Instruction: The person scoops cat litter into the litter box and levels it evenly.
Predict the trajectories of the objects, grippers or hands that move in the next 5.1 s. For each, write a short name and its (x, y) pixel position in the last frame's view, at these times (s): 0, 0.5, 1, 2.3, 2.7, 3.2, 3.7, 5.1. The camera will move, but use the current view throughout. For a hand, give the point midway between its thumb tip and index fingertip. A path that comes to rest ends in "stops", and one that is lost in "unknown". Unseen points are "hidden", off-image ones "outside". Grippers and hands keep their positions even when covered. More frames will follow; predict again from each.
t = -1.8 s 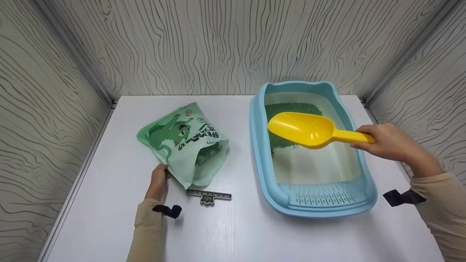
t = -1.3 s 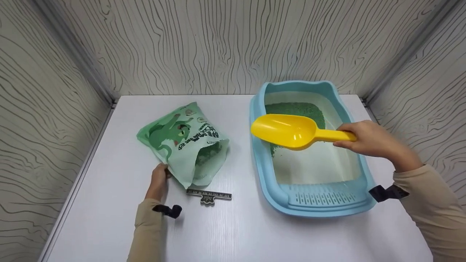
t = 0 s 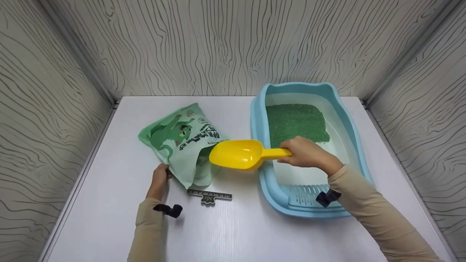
yellow plastic scoop: (245, 154) (239, 156) (233, 160) (229, 163) (224, 161) (218, 156) (216, 156) (220, 159)
right hand: (285, 164) (276, 170) (269, 175) (261, 180) (254, 179) (242, 173) (240, 175) (244, 183)

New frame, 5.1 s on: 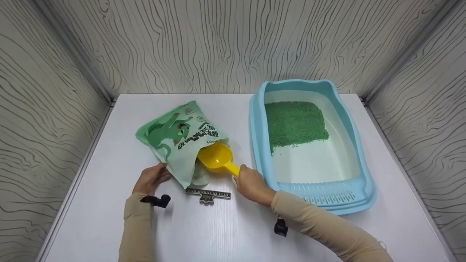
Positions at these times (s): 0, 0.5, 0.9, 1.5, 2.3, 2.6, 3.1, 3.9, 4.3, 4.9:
yellow plastic scoop: (218, 158) (219, 158) (219, 159) (224, 161) (235, 163) (238, 163) (242, 162) (246, 150) (251, 146) (265, 137)
right hand: (243, 182) (243, 186) (244, 186) (254, 187) (275, 186) (279, 185) (284, 183) (287, 173) (292, 170) (305, 164)

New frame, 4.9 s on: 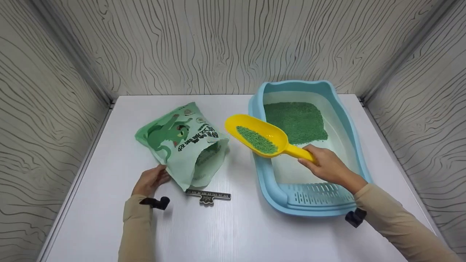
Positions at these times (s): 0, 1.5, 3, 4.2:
yellow plastic scoop: (265, 138) (309, 134) (313, 153) (312, 149)
right hand: (305, 164) (350, 159) (353, 167) (351, 159)

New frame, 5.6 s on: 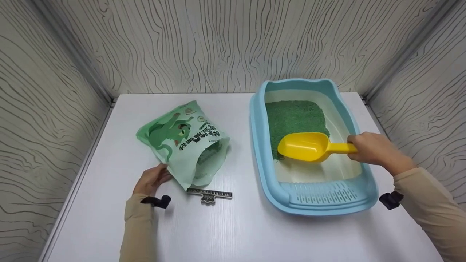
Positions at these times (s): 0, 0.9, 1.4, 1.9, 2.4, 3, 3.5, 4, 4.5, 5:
yellow plastic scoop: (312, 147) (310, 150) (310, 146) (310, 142) (310, 134) (286, 138) (268, 145) (254, 149) (244, 150) (237, 155)
left hand: (176, 172) (183, 163) stops
right hand: (352, 158) (353, 165) (356, 163) (358, 161) (360, 155) (334, 156) (315, 159) (299, 163) (285, 165) (273, 169)

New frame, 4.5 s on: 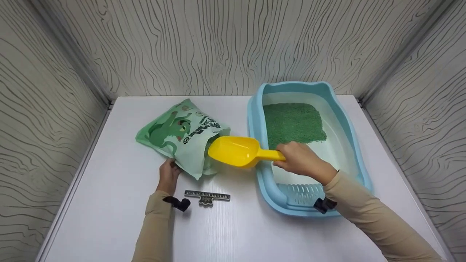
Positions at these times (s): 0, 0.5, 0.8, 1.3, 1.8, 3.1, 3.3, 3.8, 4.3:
yellow plastic scoop: (242, 152) (234, 157) (232, 159) (230, 160) (223, 160) (211, 155) (211, 156) (214, 160) (214, 160)
right hand: (282, 167) (271, 171) (266, 172) (263, 172) (252, 175) (231, 174) (230, 177) (236, 188) (237, 188)

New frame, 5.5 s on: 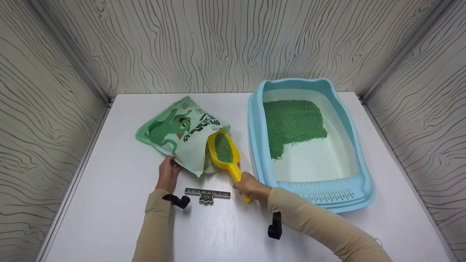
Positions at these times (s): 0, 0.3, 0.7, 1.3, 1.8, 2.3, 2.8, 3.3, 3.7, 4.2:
yellow plastic scoop: (227, 158) (230, 156) (229, 154) (236, 153) (240, 150) (243, 151) (244, 148) (248, 143) (250, 141) (259, 133)
right hand: (242, 192) (247, 191) (250, 188) (264, 186) (274, 179) (286, 173) (290, 168) (293, 164) (295, 161) (302, 155)

